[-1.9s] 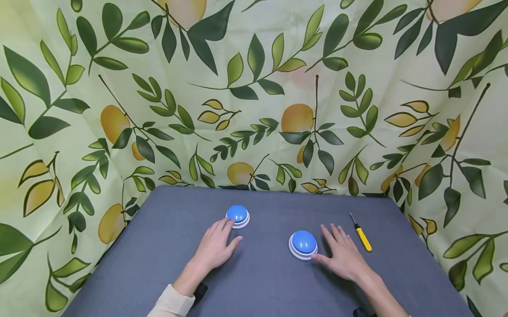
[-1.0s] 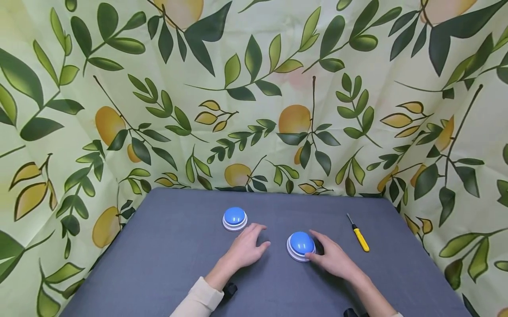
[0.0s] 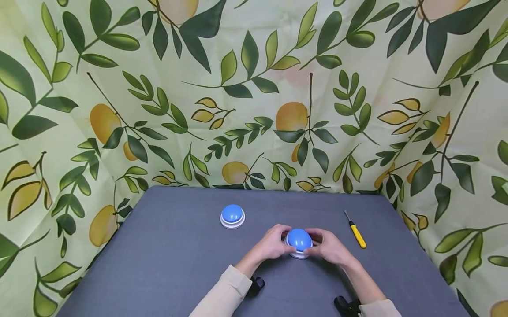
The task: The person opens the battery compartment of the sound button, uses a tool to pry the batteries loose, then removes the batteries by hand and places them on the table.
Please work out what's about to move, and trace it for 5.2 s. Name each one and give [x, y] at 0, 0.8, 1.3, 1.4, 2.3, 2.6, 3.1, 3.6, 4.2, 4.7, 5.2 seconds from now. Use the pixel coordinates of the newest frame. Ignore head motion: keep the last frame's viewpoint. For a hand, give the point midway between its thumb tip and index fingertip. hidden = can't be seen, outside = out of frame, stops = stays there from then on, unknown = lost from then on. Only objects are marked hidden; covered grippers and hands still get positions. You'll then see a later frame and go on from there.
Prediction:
blue and white sound button: [298, 242] [295, 239] [284, 234] [281, 234] [274, 223] [274, 221] [273, 215] [272, 212] [274, 218] [278, 219] [280, 214]
left hand: [297, 243] [293, 240] [283, 234] [281, 234] [271, 226] [274, 223] [271, 215] [269, 212] [272, 216] [275, 214] [277, 214]
right hand: [307, 245] [302, 238] [292, 233] [289, 233] [283, 220] [285, 218] [285, 217] [283, 214] [281, 219] [287, 216] [291, 213]

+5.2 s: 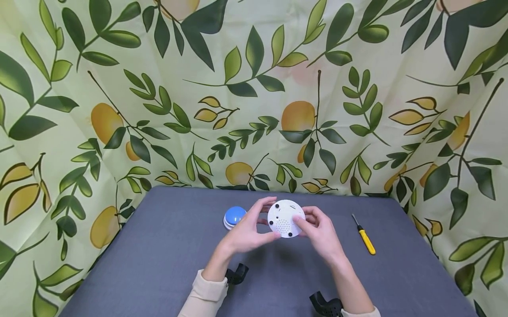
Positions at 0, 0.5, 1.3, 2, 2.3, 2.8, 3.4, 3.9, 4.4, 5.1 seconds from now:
blue and white sound button: [286, 218] [284, 217] [280, 219] [283, 221] [283, 222] [283, 224] [280, 222] [275, 221] [273, 222] [271, 221]
white battery cover: [293, 214] [291, 213] [286, 215] [291, 219] [291, 220] [291, 222] [288, 219] [281, 217] [280, 217] [289, 216]
right hand: [297, 217] [295, 217] [295, 217] [294, 219] [293, 219] [293, 221] [293, 220] [287, 221] [288, 220] [297, 214]

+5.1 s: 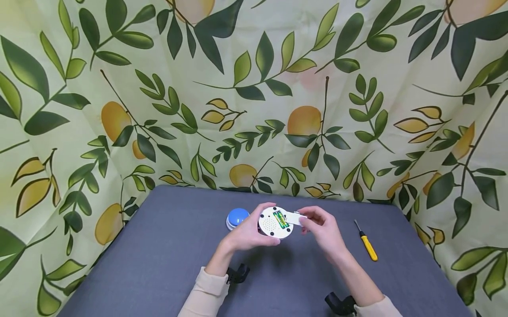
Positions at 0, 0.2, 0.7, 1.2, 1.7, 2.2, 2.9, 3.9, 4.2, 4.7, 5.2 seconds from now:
white battery cover: [294, 218] [298, 214] [302, 208] [309, 208] [312, 215] stops
right hand: [302, 217] [306, 213] [310, 208] [317, 207] [320, 215] [321, 217] [334, 224] [370, 247] [374, 251] [375, 253] [384, 244]

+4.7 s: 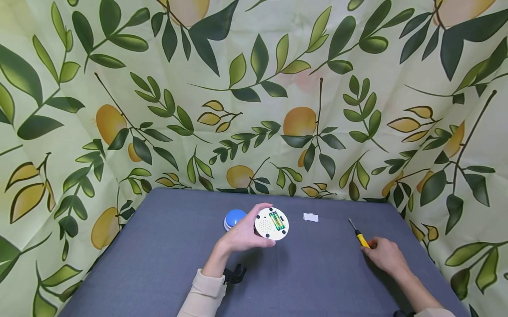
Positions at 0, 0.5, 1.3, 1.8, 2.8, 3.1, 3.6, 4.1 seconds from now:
yellow-handled screwdriver: [361, 239] [365, 234] [346, 232] [335, 228] [322, 217] [318, 216] [316, 218] [312, 221]
right hand: [371, 251] [379, 242] [360, 234] [349, 227] [338, 216] [335, 213] [330, 212] [323, 213]

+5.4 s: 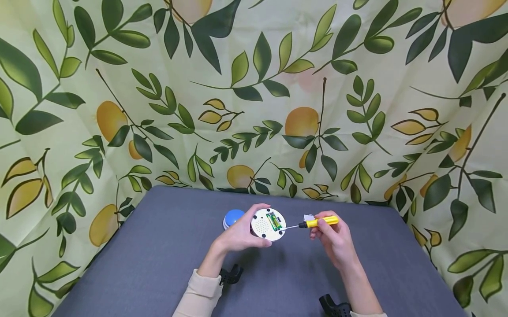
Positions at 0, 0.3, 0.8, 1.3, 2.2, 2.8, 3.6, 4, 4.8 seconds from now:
yellow-handled screwdriver: [311, 224] [313, 222] [312, 219] [310, 214] [301, 209] stops
left hand: [273, 226] [273, 226] [275, 228] [276, 229] [277, 231] [279, 234] stops
right hand: [321, 223] [325, 221] [322, 219] [320, 214] [309, 206] stops

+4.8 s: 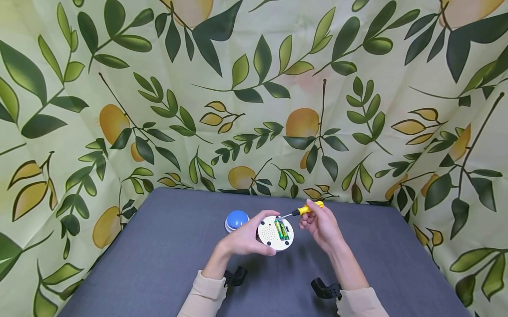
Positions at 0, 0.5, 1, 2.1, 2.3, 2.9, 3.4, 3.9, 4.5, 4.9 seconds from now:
yellow-handled screwdriver: [302, 210] [304, 211] [314, 225] [348, 238] [355, 238] [364, 236] [361, 235] [364, 242] hidden hidden
right hand: [309, 205] [312, 209] [320, 226] [355, 241] [363, 242] [372, 241] [370, 241] [366, 227] [346, 221] [330, 223]

